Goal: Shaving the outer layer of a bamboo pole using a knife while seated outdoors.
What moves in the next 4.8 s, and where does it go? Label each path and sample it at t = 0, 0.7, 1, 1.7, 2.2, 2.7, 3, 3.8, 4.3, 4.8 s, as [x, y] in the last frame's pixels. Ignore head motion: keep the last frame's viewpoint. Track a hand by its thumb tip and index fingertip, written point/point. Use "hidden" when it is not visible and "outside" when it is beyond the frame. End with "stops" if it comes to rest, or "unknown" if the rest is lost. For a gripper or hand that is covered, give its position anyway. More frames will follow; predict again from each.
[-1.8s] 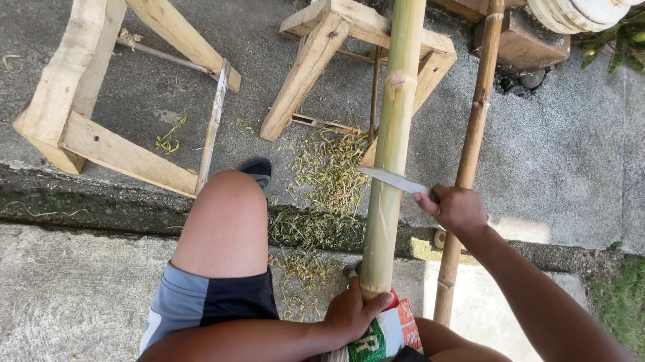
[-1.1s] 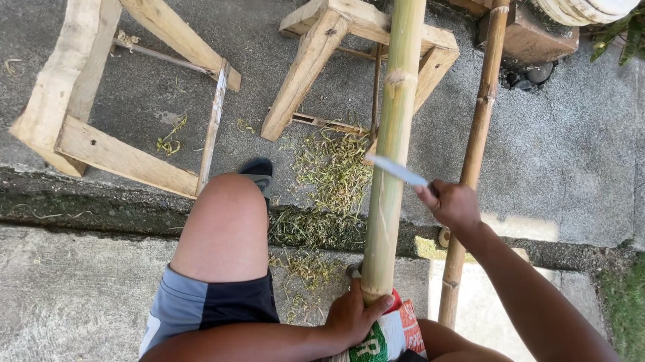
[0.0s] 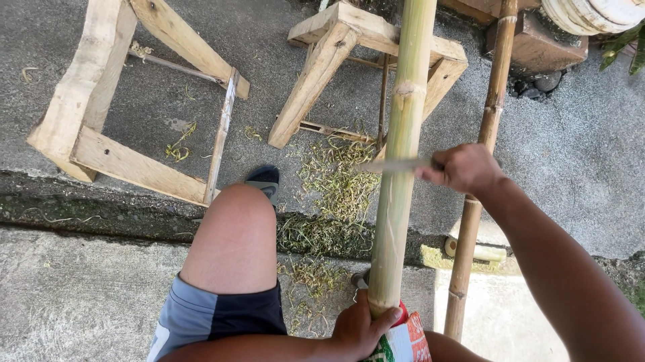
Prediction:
thick pale green bamboo pole: [401, 151] [406, 156] [404, 159] [403, 157] [403, 158] [398, 158] [401, 156] [410, 166] [419, 140] [395, 117]
large knife with dark handle: [423, 164] [443, 124] [440, 123] [412, 230] [413, 228] [443, 140] [429, 158] [442, 179] [601, 274] outside
left hand: [394, 310]/[376, 297] [397, 318]/[373, 300] [397, 319]/[375, 304] [396, 314]/[374, 303] [395, 313]/[373, 305] [393, 315]/[372, 304] [394, 312]/[374, 300] [410, 308]/[382, 264] [434, 174]/[405, 157] [433, 80]/[405, 58]
right hand: [419, 175]/[445, 177] [433, 145]/[455, 152] [428, 141]/[457, 151] [403, 249]/[431, 238] [407, 236]/[436, 235] [429, 151]/[461, 161] [419, 171]/[453, 170] [447, 188]/[454, 220] [622, 278]/[576, 295] outside

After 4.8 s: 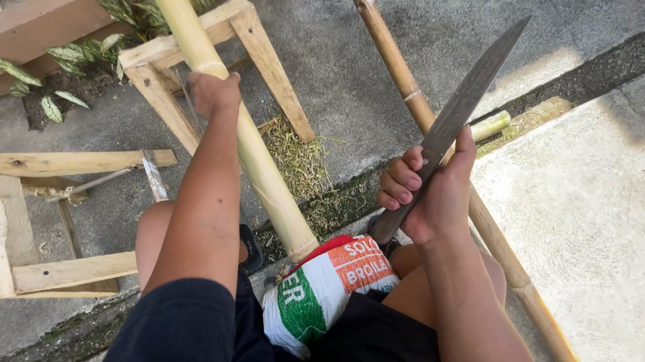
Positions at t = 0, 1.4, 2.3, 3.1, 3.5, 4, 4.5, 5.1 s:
thick pale green bamboo pole: [237, 126] [214, 118] [233, 145] [244, 166] [259, 178] [269, 200] [266, 199] [262, 201]
large knife with dark handle: [444, 133] [288, 200] [349, 186] [307, 247] [318, 253] [313, 234] [310, 227] [298, 197]
left hand: [236, 78]/[203, 80] [288, 227]/[302, 212] [276, 186]/[274, 185] [320, 283]/[312, 270] [311, 278]/[305, 267] [296, 260]/[296, 253] [282, 260]/[298, 248] [288, 238]/[280, 232]
right hand: [475, 127]/[424, 169] [277, 211]/[292, 240] [331, 201]/[346, 219] [301, 254]/[336, 261] [308, 268]/[345, 252] [307, 254]/[341, 228] [302, 235]/[338, 219] [293, 213]/[326, 195]

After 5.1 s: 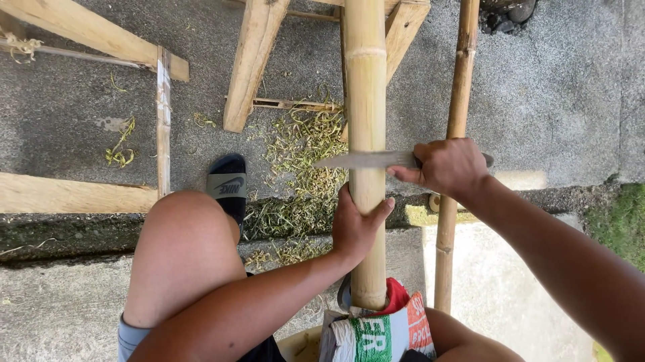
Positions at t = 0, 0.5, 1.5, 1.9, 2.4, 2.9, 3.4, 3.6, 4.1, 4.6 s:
thick pale green bamboo pole: [367, 146] [374, 151] [373, 150] [375, 151] [378, 154] [379, 156] [380, 153] [380, 152] [385, 132] [374, 81]
large knife with dark handle: [403, 159] [412, 124] [404, 167] [414, 124] [412, 120] [417, 102] [418, 104] [410, 118] [505, 208] [624, 246]
left hand: [391, 202]/[365, 187] [396, 204]/[370, 190] [396, 206]/[368, 190] [397, 208]/[369, 191] [400, 210]/[374, 195] [401, 210]/[374, 196] [402, 210]/[376, 195] [401, 209]/[374, 193] [413, 118]/[372, 94] [388, 140]/[390, 88]
right hand: [394, 174]/[434, 171] [398, 142]/[432, 143] [397, 178]/[434, 172] [403, 154]/[443, 153] [402, 145]/[439, 145] [404, 138]/[440, 127] [407, 141]/[438, 124] [405, 133]/[435, 121] [522, 210]/[493, 252] outside/[582, 281]

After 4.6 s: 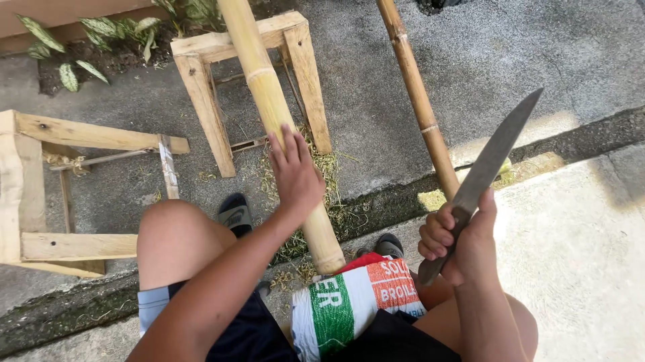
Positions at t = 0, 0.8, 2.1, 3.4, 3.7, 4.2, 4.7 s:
thick pale green bamboo pole: [281, 131] [273, 116] [279, 119] [306, 171] [305, 174] stops
large knife with dark handle: [473, 189] [465, 183] [434, 178] [337, 192] [339, 197] stops
left hand: [311, 167]/[294, 131] [267, 164]/[305, 173] [290, 158]/[297, 159] [307, 215]/[320, 210] [305, 215]/[321, 213] [306, 215]/[322, 213] [303, 215]/[318, 211]
right hand: [495, 189]/[454, 227] [489, 179]/[448, 222] [453, 182]/[424, 222] [328, 209]/[365, 200] [331, 209]/[368, 199] [329, 213]/[368, 204] [332, 216]/[368, 207]

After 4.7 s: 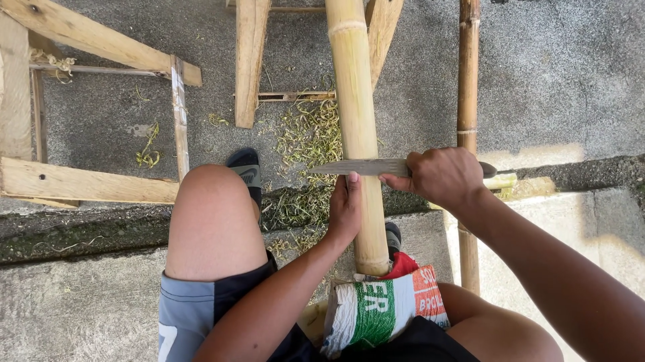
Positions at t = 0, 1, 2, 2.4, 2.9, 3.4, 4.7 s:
large knife with dark handle: [400, 167] [405, 163] [403, 164] [404, 165] [406, 166] [406, 164] [428, 105]
left hand: [352, 176]/[363, 173] [357, 168]/[362, 168] [356, 167]/[360, 166] [357, 167]/[360, 166] [356, 165]/[361, 165] [355, 168]/[360, 166] [374, 160]/[348, 153]
right hand: [385, 184]/[426, 182] [389, 181]/[431, 184] [389, 179]/[432, 184] [388, 180]/[431, 183] [388, 179]/[431, 182] [389, 180]/[431, 184] [416, 113]/[438, 146]

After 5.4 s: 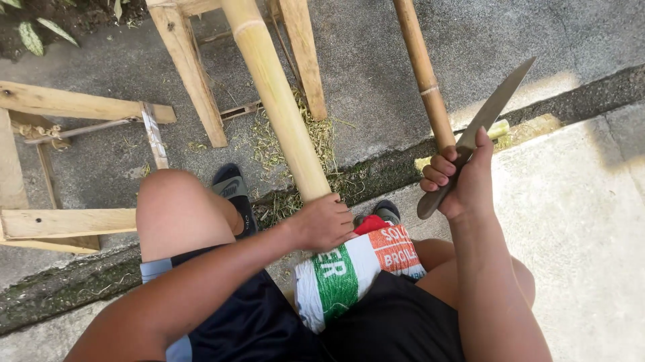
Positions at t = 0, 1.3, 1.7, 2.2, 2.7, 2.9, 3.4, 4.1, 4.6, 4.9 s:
thick pale green bamboo pole: [282, 111] [285, 119] [293, 121] [296, 120] [293, 119] [298, 112] [295, 114] [295, 113] [302, 120] [298, 128]
large knife with dark handle: [472, 139] [359, 224] [357, 223] [355, 224] [346, 207] [353, 214] [356, 215] [353, 205] [402, 162] [423, 157]
left hand: [358, 232]/[339, 231] [344, 226]/[315, 193] [345, 221]/[311, 186] [345, 216]/[309, 183] [336, 195]/[308, 184] [346, 205]/[328, 190] [345, 207]/[307, 176] [346, 197]/[311, 182] [361, 201]/[306, 168] [321, 125]/[264, 102]
right hand: [488, 128]/[457, 159] [353, 232]/[373, 235] [353, 231]/[371, 235] [354, 232]/[369, 234] [345, 213]/[361, 223] [350, 219]/[365, 224] [350, 222]/[369, 223] [350, 214]/[370, 218] [404, 159]/[402, 192] [427, 156]/[417, 190]

